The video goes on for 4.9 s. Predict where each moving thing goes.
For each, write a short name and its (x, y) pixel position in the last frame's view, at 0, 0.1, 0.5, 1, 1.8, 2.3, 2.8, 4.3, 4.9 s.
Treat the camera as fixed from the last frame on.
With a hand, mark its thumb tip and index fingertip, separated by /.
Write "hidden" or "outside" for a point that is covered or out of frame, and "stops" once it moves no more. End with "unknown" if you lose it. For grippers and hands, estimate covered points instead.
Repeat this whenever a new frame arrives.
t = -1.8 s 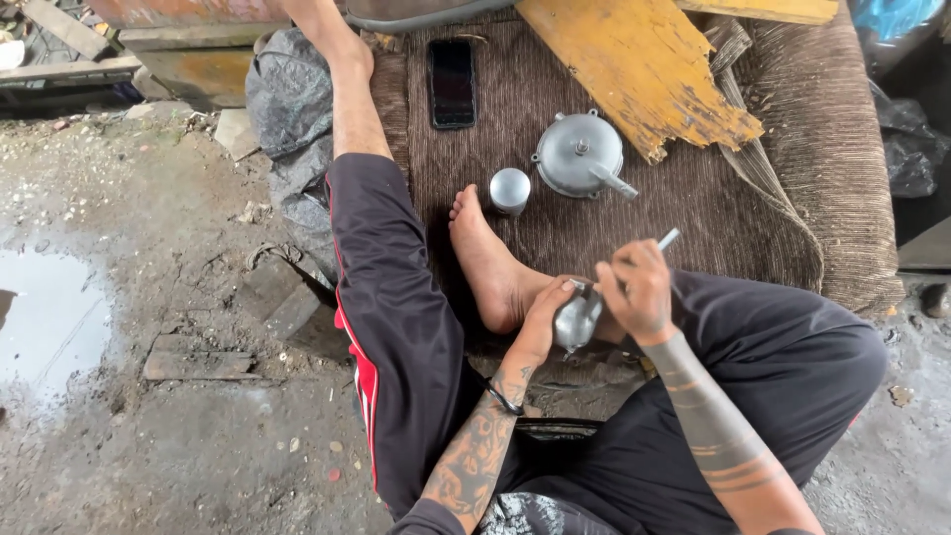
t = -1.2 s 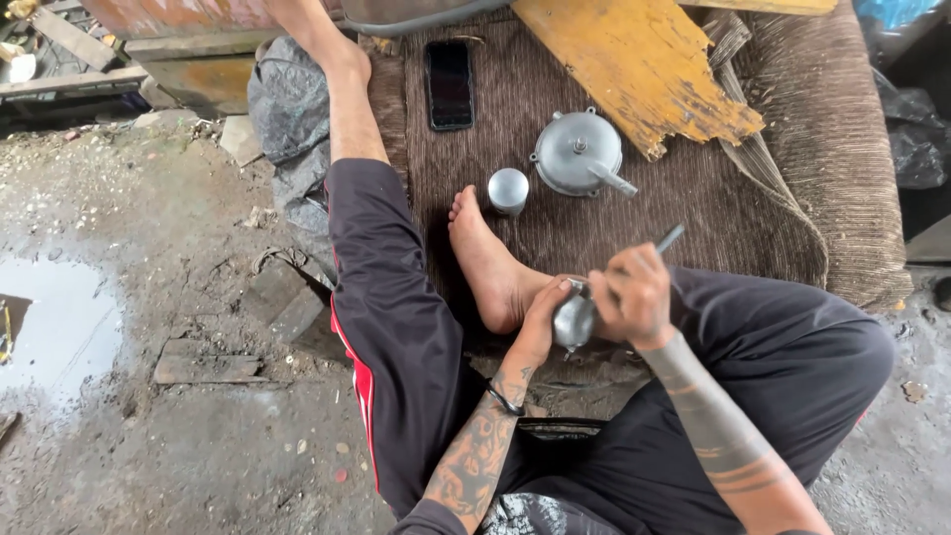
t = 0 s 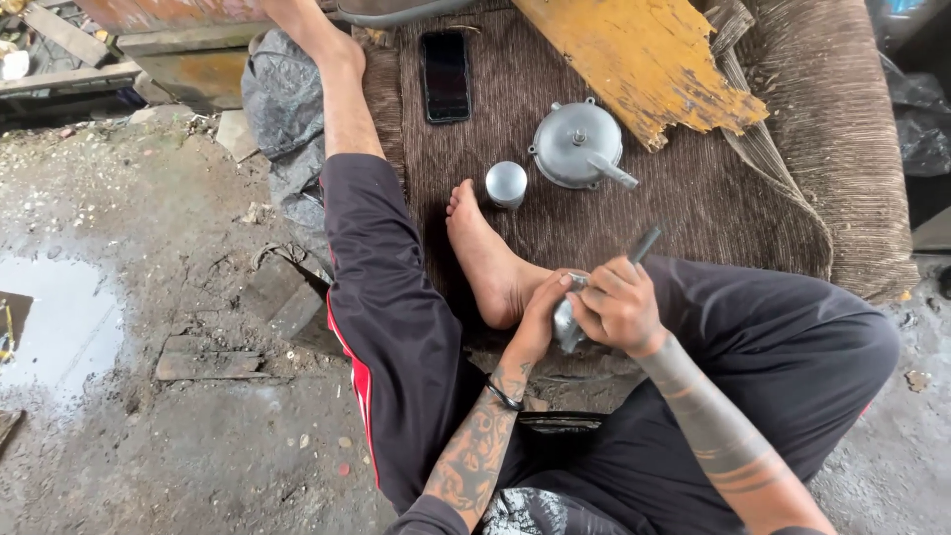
flat metal file: (620, 272) (640, 258) (630, 267) (637, 261) (628, 265) (618, 271) (630, 269) (620, 271) (631, 266)
right hand: (570, 287)/(589, 306) (599, 258)/(610, 281) (584, 275)/(598, 297) (595, 260)/(611, 285) (593, 252)/(612, 286) (583, 264)/(607, 293) (602, 251)/(619, 285) (582, 266)/(616, 298) (598, 251)/(620, 287)

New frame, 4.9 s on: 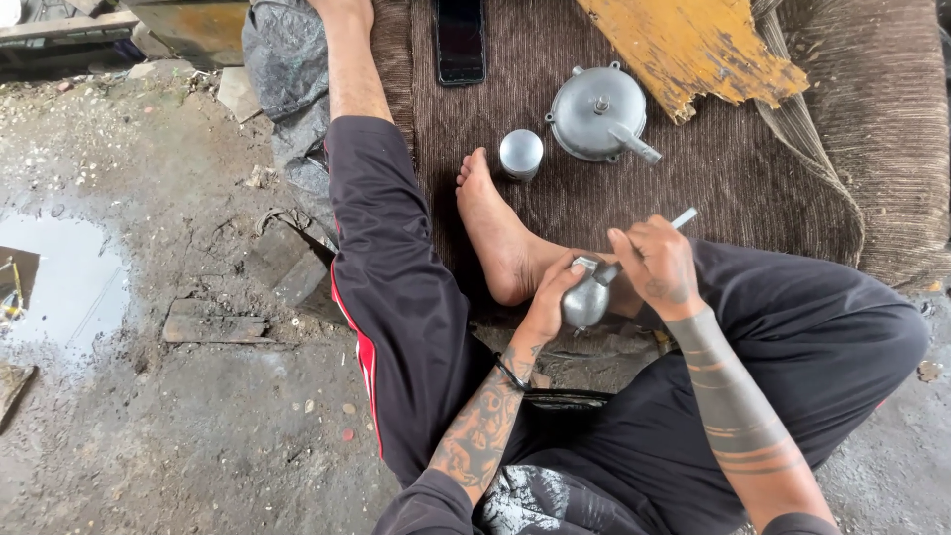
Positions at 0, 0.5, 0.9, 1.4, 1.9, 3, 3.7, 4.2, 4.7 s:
small rounded silver metal casting: (585, 299) (585, 301) (585, 302) (585, 301) (587, 300) (590, 296) (540, 268) (550, 267) (557, 272)
flat metal file: (646, 245) (647, 246) (657, 241) (664, 242) (678, 238) (676, 238) (646, 243) (638, 259) (642, 265)
left hand: (581, 271)/(603, 265) (582, 274)/(605, 266) (583, 273)/(606, 264) (584, 277)/(607, 265) (589, 276)/(611, 267) (591, 268)/(609, 262) (536, 262)/(541, 230) (555, 257)/(555, 230) (568, 263)/(565, 236)
right hand: (612, 229)/(633, 267) (612, 230)/(631, 261) (620, 232)/(635, 263) (625, 228)/(645, 259) (636, 219)/(651, 255) (646, 216)/(667, 258) (623, 262)/(615, 260) (638, 252)/(629, 260) (640, 259)/(645, 265)

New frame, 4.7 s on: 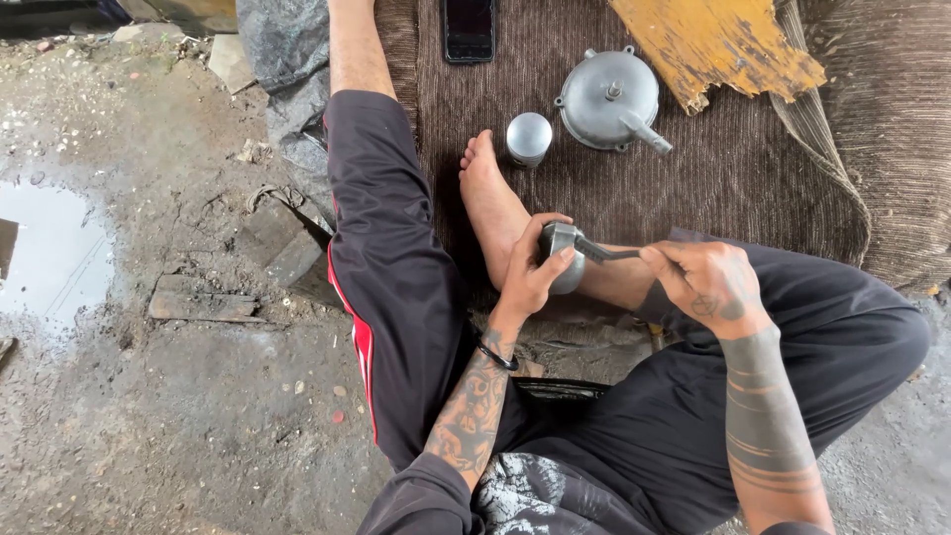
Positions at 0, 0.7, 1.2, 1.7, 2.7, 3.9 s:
right hand: (649, 249)/(653, 255) (638, 241)/(653, 235) (646, 238)/(660, 254) (631, 232)/(654, 235) (628, 233)/(654, 243) (642, 243)/(660, 278)

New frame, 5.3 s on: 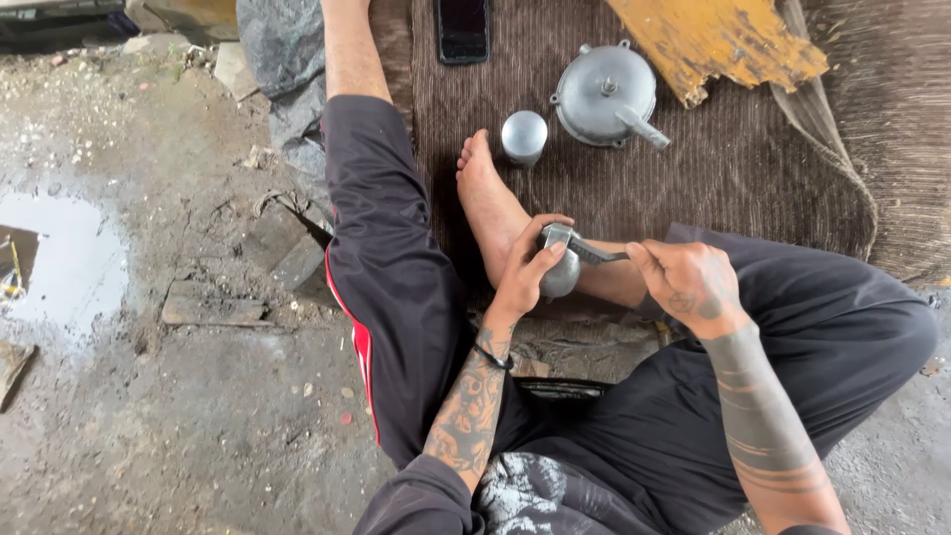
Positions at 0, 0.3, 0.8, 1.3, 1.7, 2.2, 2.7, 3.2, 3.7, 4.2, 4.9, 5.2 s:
small rounded silver metal casting: (557, 263) (561, 263) (562, 264) (557, 269) (564, 260) (570, 263) (567, 262) (568, 263) (581, 257) (589, 249) stops
flat metal file: (640, 254) (648, 240) (649, 235) (638, 235) (664, 214) (650, 223) (649, 224) (637, 232) (657, 240) (669, 233) (672, 235) (658, 241)
left hand: (567, 247)/(576, 223) (568, 245)/(573, 223) (567, 244)/(579, 225) (554, 243)/(579, 230) (575, 253)/(574, 222) (594, 265)/(579, 227) (591, 262)/(577, 225) (594, 266)/(577, 228) (609, 284)/(585, 244) (596, 278)/(576, 231) (591, 280)/(588, 225) (586, 277)/(588, 226)
right hand: (637, 243)/(655, 273) (623, 233)/(650, 238) (638, 229)/(645, 234) (622, 231)/(630, 240) (647, 206)/(659, 211) (634, 213)/(642, 220) (632, 217)/(640, 226) (626, 226)/(629, 232) (633, 229)/(650, 241) (628, 229)/(653, 231) (638, 225)/(665, 236) (623, 238)/(649, 245)

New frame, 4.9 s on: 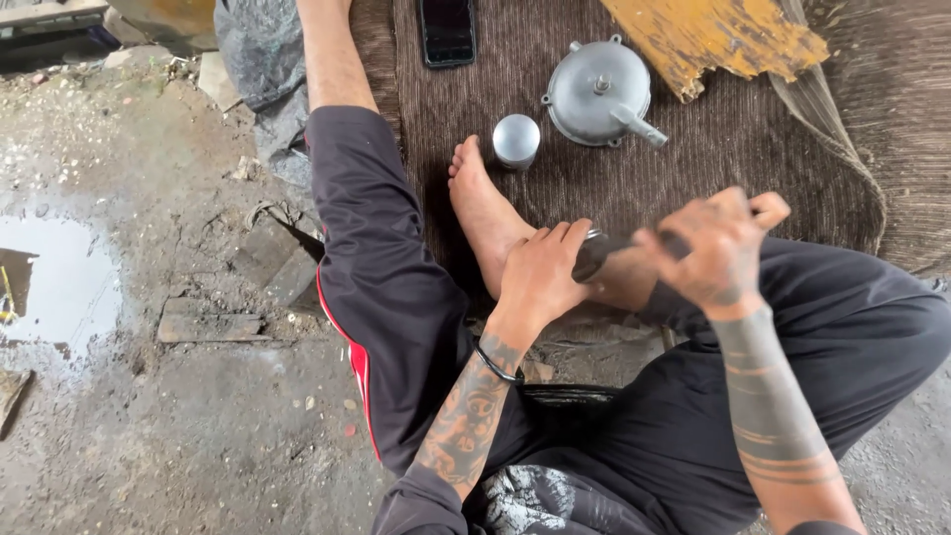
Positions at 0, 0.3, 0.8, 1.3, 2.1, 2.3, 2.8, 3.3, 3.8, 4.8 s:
small rounded silver metal casting: (588, 254) (590, 251) (573, 242) (578, 264) (562, 260) (561, 263) (566, 265) (558, 270) (572, 267) (573, 266)
flat metal file: (673, 235) (659, 242) (660, 223) (659, 210) (661, 213) (657, 218) (653, 223) (646, 240) (661, 232) (659, 230)
left hand: (591, 284)/(584, 226) (585, 281)/(585, 229) (597, 273)/(582, 222) (590, 249)/(592, 230) (551, 227)/(566, 237) (547, 224)/(569, 237) (552, 224)/(573, 232) (541, 227)/(572, 243) (565, 239)/(580, 230) (570, 241)/(581, 233)
right hand: (637, 226)/(666, 236) (621, 240)/(649, 247) (632, 212)/(654, 222) (638, 202)/(654, 209) (630, 214)/(646, 217) (636, 214)/(648, 222) (631, 220)/(649, 222) (618, 235)/(635, 242) (627, 225)/(651, 236) (626, 215)/(656, 225)

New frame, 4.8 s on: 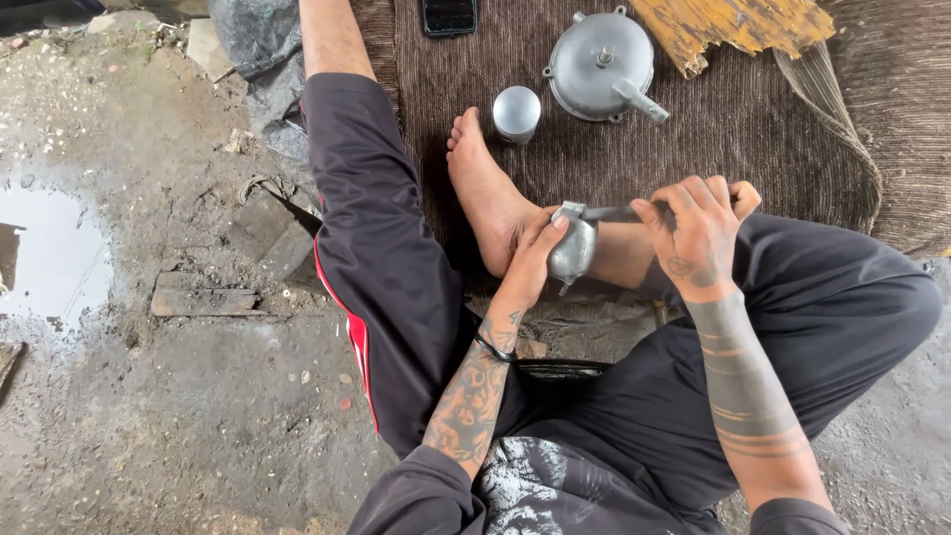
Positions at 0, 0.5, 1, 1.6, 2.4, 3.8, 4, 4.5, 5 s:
flat metal file: (658, 210) (663, 196) (661, 194) (657, 209) (659, 211) (663, 210) (677, 201) (663, 211) (664, 210)
left hand: (568, 219)/(579, 212) (562, 220)/(582, 212) (560, 222)/(579, 212) (560, 223)/(579, 214) (563, 224)/(581, 214) (572, 226)/(580, 208) (575, 230)/(576, 203) (574, 237)/(579, 207) (572, 239)/(582, 208)

